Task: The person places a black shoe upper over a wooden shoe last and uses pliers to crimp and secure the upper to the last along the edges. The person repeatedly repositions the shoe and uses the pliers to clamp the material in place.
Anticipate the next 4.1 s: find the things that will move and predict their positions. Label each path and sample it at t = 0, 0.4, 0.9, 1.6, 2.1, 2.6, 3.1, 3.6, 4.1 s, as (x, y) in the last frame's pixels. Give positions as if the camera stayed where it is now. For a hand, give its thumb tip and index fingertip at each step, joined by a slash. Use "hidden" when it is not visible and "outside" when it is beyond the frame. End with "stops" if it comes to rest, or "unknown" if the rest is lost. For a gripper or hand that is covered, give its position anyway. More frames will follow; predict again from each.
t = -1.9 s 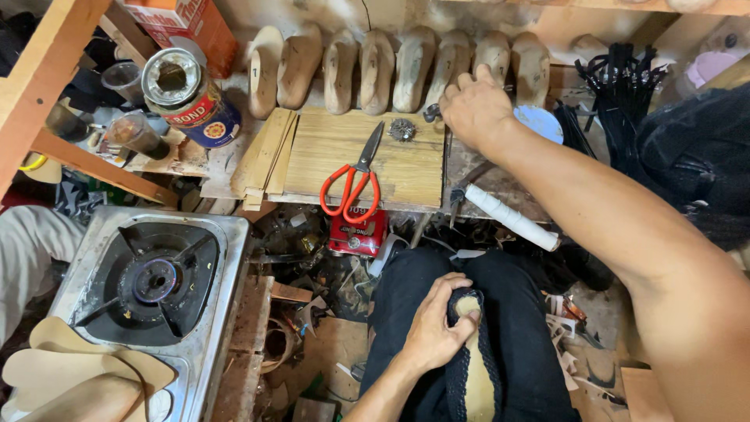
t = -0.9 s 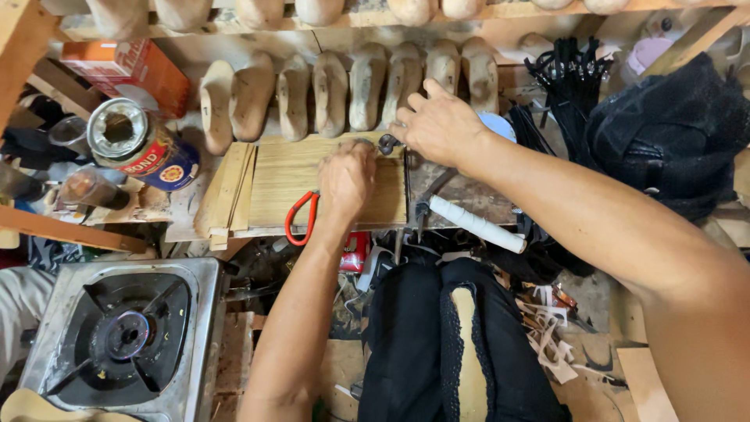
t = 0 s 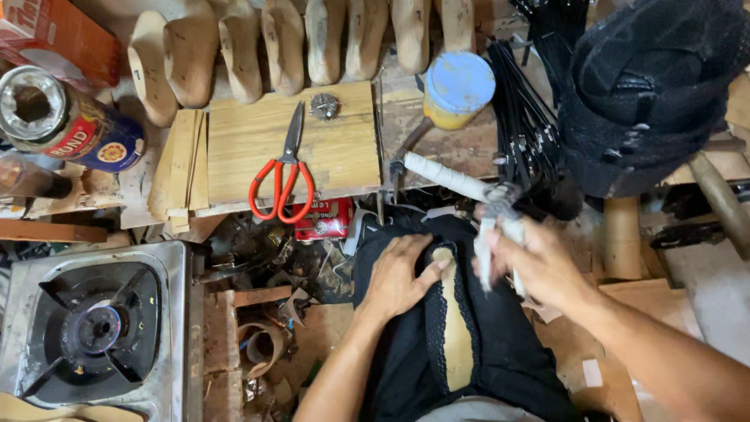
black shoe upper on wooden last: (451, 319) (462, 337) (475, 348) (420, 276) (412, 257) (400, 269) (385, 273) (380, 267) (447, 321)
white-handled pliers: (498, 229) (482, 312) (507, 314) (435, 261) (430, 243) (423, 255) (399, 259) (410, 261) (482, 275)
left hand: (445, 263)/(429, 235) (457, 292)/(447, 252) (472, 305)/(462, 258) (405, 252)/(383, 213) (399, 242)/(374, 202) (382, 236)/(376, 226) (370, 236)/(367, 227) (358, 233)/(361, 222) (439, 280)/(412, 213)
right hand: (492, 236)/(476, 218) (500, 325)/(477, 314) (500, 318)/(503, 330) (437, 266)/(429, 247) (430, 252)/(421, 235) (427, 264)/(423, 250) (399, 263)/(411, 257) (405, 272)/(405, 259) (482, 293)/(470, 275)

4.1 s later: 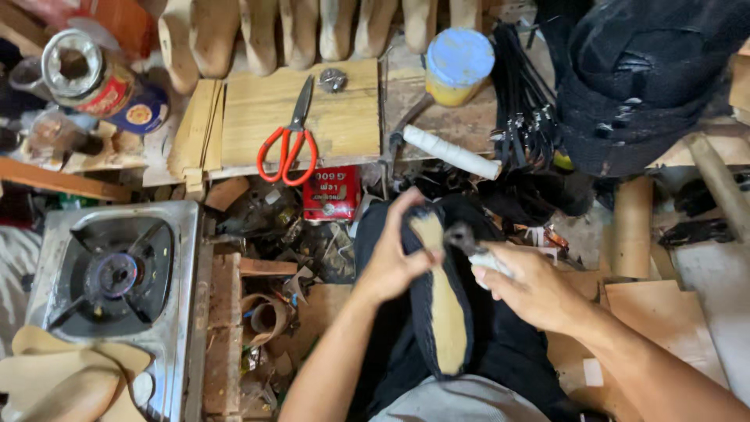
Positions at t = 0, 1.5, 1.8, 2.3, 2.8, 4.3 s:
black shoe upper on wooden last: (441, 293) (457, 321) (460, 323) (458, 324) (455, 325) (446, 317)
white-handled pliers: (480, 256) (482, 277) (495, 283) (491, 290) (476, 292) (498, 327)
left hand: (437, 257)/(415, 192) (458, 264)/(463, 238) (469, 271)/(467, 237) (459, 270)/(463, 242) (454, 261)/(458, 247) (414, 236)/(439, 246)
right hand: (479, 272)/(468, 255) (494, 301)/(483, 257) (508, 308)/(496, 259) (489, 304)/(484, 268) (485, 314)/(485, 266) (491, 323)/(497, 314)

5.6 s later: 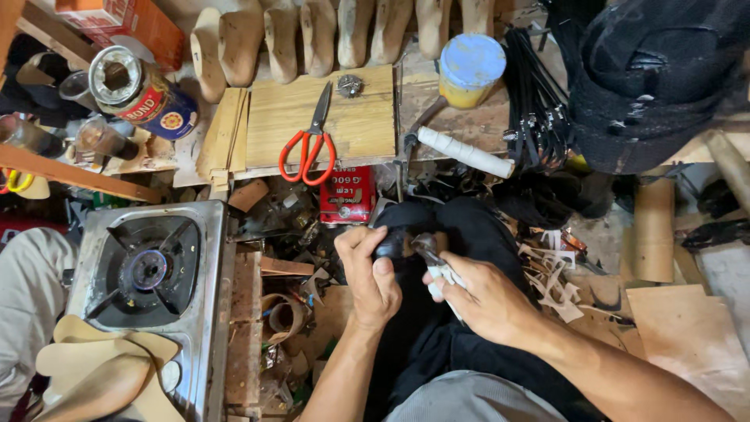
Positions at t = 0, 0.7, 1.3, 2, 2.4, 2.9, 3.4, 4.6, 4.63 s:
black shoe upper on wooden last: (404, 240) (408, 239) (414, 252) (415, 254) (417, 258) (419, 260) (417, 261) (456, 240) (455, 240)
white-handled pliers: (439, 268) (418, 268) (422, 293) (441, 302) (431, 307) (434, 320) (433, 305) (508, 346) (508, 346)
left hand: (388, 258)/(382, 229) (390, 249)/(390, 227) (393, 264)/(394, 242) (400, 273)/(399, 247) (403, 277)/(403, 254) (397, 290)/(397, 262) (397, 285)/(400, 265) (422, 273)/(413, 231) (422, 274)/(412, 231)
right hand: (441, 282)/(431, 275) (425, 279)/(413, 236) (427, 301)/(420, 258) (443, 315)/(441, 311) (431, 314)/(424, 280) (433, 323)/(420, 325) (430, 316)/(439, 313) (456, 153)/(459, 123) (454, 155)/(458, 123)

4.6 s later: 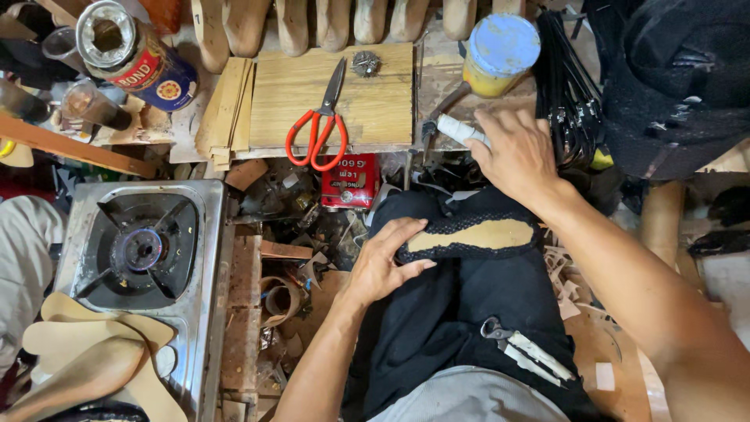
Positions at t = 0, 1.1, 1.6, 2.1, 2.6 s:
hammer with white-wrapped handle: (470, 136) (469, 137) (493, 205) (519, 297) (477, 281)
right hand: (471, 144)/(478, 110) (474, 164)/(477, 139) (480, 228)/(488, 194) (480, 287)/(482, 266) (466, 289)/(466, 265)

